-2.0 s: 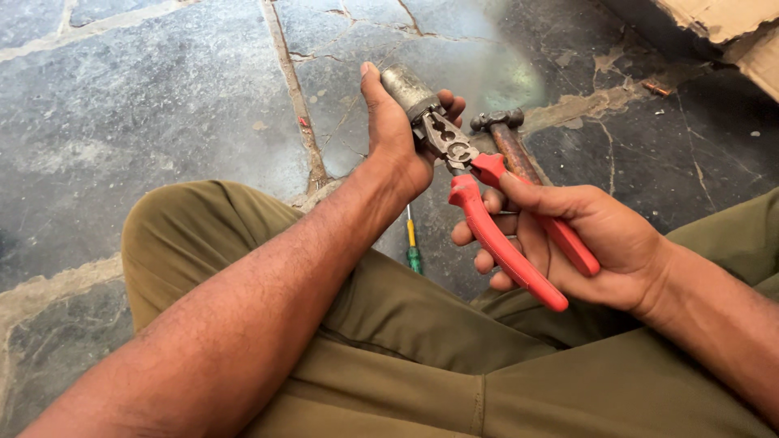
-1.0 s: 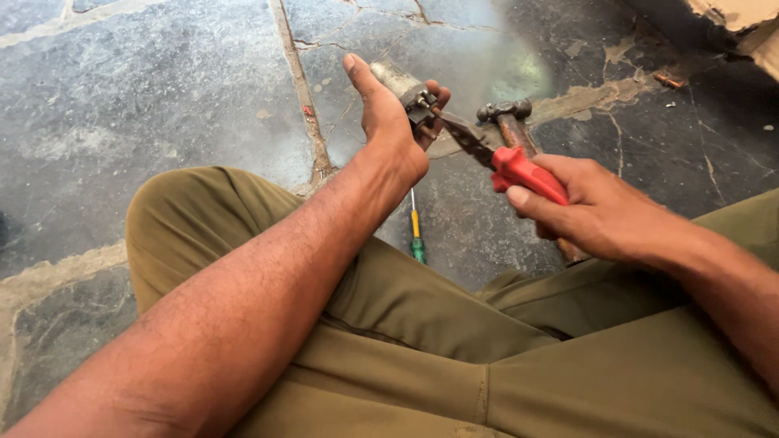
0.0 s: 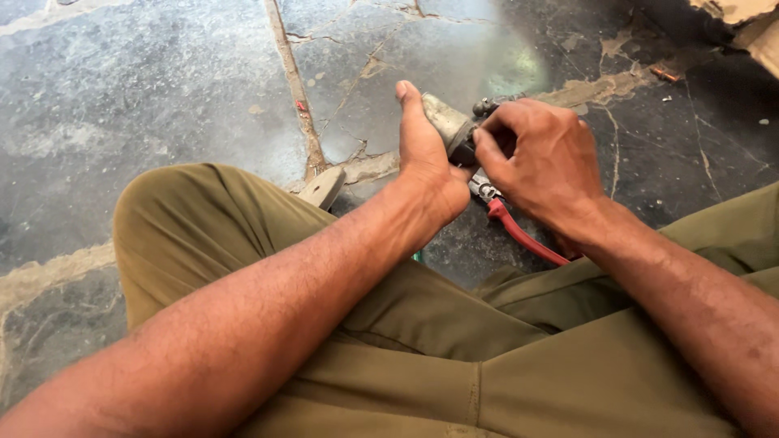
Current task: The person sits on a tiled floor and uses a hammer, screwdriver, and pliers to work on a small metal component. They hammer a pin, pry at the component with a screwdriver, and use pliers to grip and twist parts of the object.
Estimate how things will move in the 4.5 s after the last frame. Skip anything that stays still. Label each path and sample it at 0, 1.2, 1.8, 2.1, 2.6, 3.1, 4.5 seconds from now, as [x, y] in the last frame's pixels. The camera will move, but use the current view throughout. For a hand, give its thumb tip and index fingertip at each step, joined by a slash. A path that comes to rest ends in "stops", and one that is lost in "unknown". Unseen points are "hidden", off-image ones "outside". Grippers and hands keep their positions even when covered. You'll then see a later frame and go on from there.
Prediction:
cylindrical metal component: [449, 127] [445, 152] [449, 151] [448, 150] [448, 151] [448, 152] [414, 124]
left hand: [396, 89]/[454, 103] [400, 125]/[446, 132] [401, 122]/[442, 133] [399, 121]/[443, 133] [399, 119]/[442, 133] [400, 120]/[437, 131] [360, 80]/[421, 111]
right hand: [478, 134]/[490, 127] [458, 182]/[476, 163] [462, 181]/[485, 127] [462, 184]/[483, 165] [462, 182]/[488, 164] [479, 157]/[487, 153] [499, 167]/[517, 156]

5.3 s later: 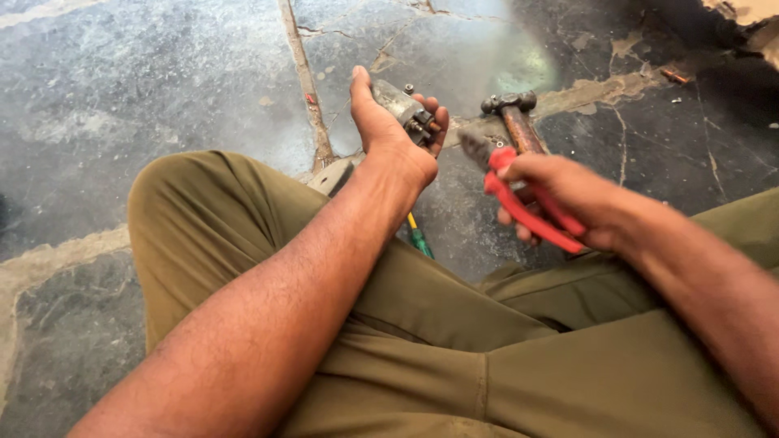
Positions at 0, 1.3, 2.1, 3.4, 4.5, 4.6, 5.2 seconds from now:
cylindrical metal component: [403, 111] [419, 96] stops
red-handled pliers: [516, 190] [499, 201] stops
left hand: [350, 67]/[405, 94] [382, 47]/[429, 85] [379, 47]/[426, 82] stops
right hand: [497, 169]/[487, 187] [495, 185]/[464, 202] [504, 162]/[468, 176] [476, 201]/[462, 210] [498, 172]/[465, 201] [480, 198]/[474, 215] [505, 163]/[469, 176]

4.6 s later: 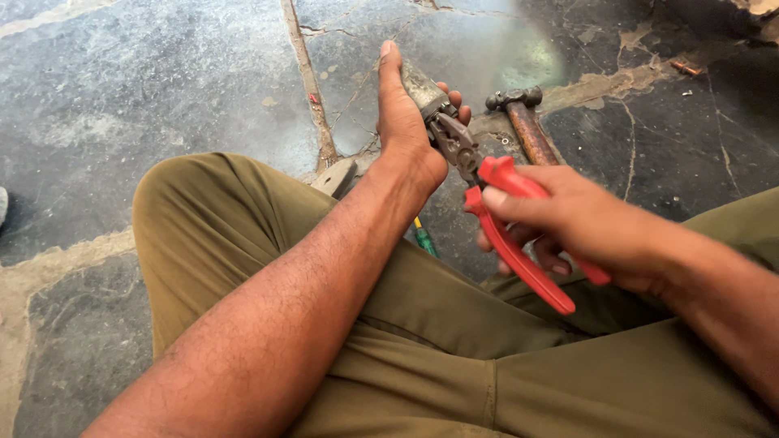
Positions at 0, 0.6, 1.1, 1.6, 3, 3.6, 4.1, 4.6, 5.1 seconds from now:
cylindrical metal component: [424, 92] [421, 93] [430, 100] [421, 108] [441, 132] [447, 138] [457, 143] stops
red-handled pliers: [505, 201] [503, 200] [508, 190] [541, 179] [533, 251] stops
left hand: [381, 44]/[430, 80] [379, 49]/[431, 82] [390, 44]/[420, 78] [379, 57]/[406, 82] [405, 85]/[411, 139] [409, 91]/[421, 140] [421, 94]/[429, 142] [423, 95]/[425, 150] [417, 96]/[426, 147]
right hand: [486, 199]/[480, 216] [512, 163]/[475, 176] [482, 210]/[502, 208] [525, 201]/[543, 170] [453, 153]/[466, 139] [458, 153]/[472, 145] [471, 162]/[488, 159] [474, 165]/[494, 159] [467, 172]/[491, 145]

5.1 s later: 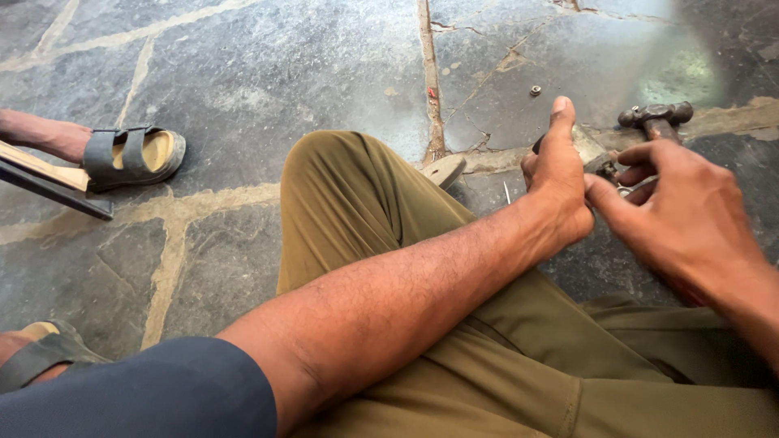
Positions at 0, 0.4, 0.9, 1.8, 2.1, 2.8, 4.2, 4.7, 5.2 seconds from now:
cylindrical metal component: [589, 152] [589, 152] [592, 151] [599, 149] [605, 149] [604, 149] [606, 152] stops
left hand: [557, 102]/[547, 156] [558, 99]/[553, 152] [560, 96]/[556, 145] [561, 96]/[559, 144] [565, 95]/[567, 136] [566, 95]/[568, 140] [567, 98]/[596, 125] [570, 97]/[595, 123] [573, 103]/[607, 131]
right hand: [597, 190]/[630, 165] [594, 193]/[630, 180] [600, 191]/[632, 174] [611, 182]/[646, 154] [613, 182]/[652, 165] [618, 180]/[659, 159] [643, 166]/[652, 166] [650, 168]/[645, 172] [642, 172]/[642, 178]

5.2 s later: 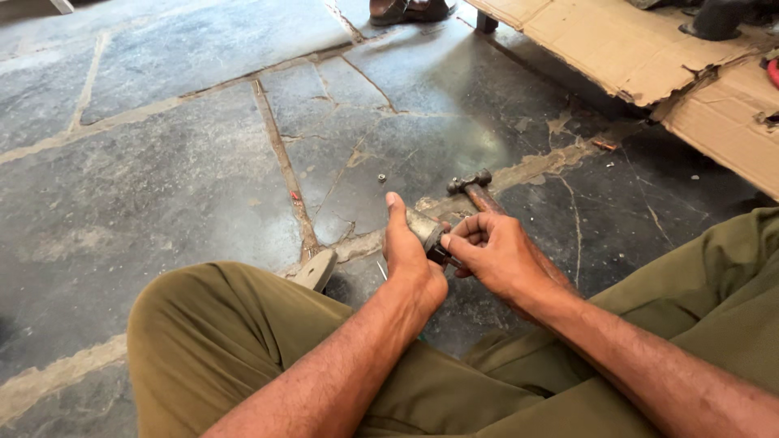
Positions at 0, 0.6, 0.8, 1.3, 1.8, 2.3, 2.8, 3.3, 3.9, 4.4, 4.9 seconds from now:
left hand: [386, 198]/[419, 212] [385, 201]/[418, 214] [385, 200]/[420, 214] [386, 201]/[419, 216] [385, 201]/[419, 217] [386, 199]/[419, 213] [385, 196]/[414, 211] [381, 194]/[409, 211] [380, 194]/[404, 215] [381, 190]/[405, 210] [407, 191]/[385, 230]
right hand: [446, 239]/[450, 243] [449, 241]/[456, 242] [446, 241]/[450, 243] [447, 244]/[457, 245] [447, 240]/[455, 237] [451, 234]/[461, 237] [453, 231]/[462, 233] [445, 230]/[455, 233] [445, 238]/[455, 226] [443, 228]/[454, 225] [444, 244]/[446, 240]

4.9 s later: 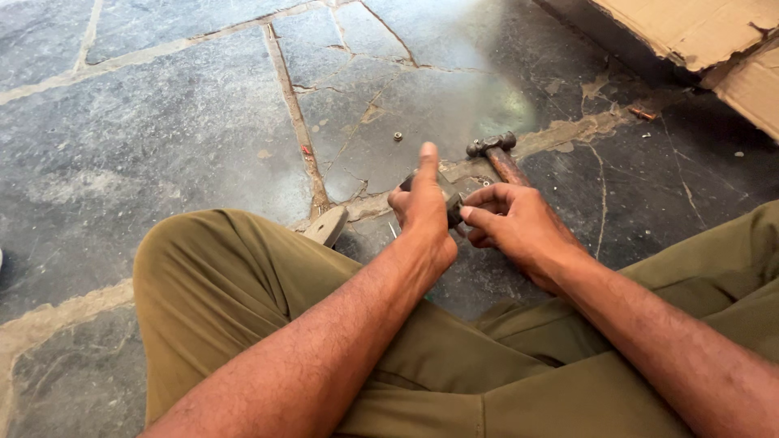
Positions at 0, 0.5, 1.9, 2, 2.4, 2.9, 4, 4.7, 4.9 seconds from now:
cylindrical metal component: [446, 202] [454, 180] [403, 253] [406, 253] [408, 256] [412, 259] [421, 253] [411, 256] [411, 255]
green and yellow screwdriver: [393, 230] [393, 230] [499, 261] [493, 259] [497, 209] [476, 189] [462, 216] [453, 222] [454, 221]
left hand: [428, 151]/[402, 193] [492, 193]/[450, 171] [429, 243]/[426, 226] [432, 234]/[426, 218] [439, 236]/[432, 222] [442, 267]/[430, 233] [438, 263]/[433, 242] stops
right hand: [465, 210]/[467, 206] [488, 200]/[487, 197] [526, 275]/[514, 250] [519, 269]/[513, 248] [528, 212]/[528, 230] [463, 207]/[457, 192] [454, 238]/[450, 226] [442, 244]/[442, 231] [444, 244]/[444, 228]

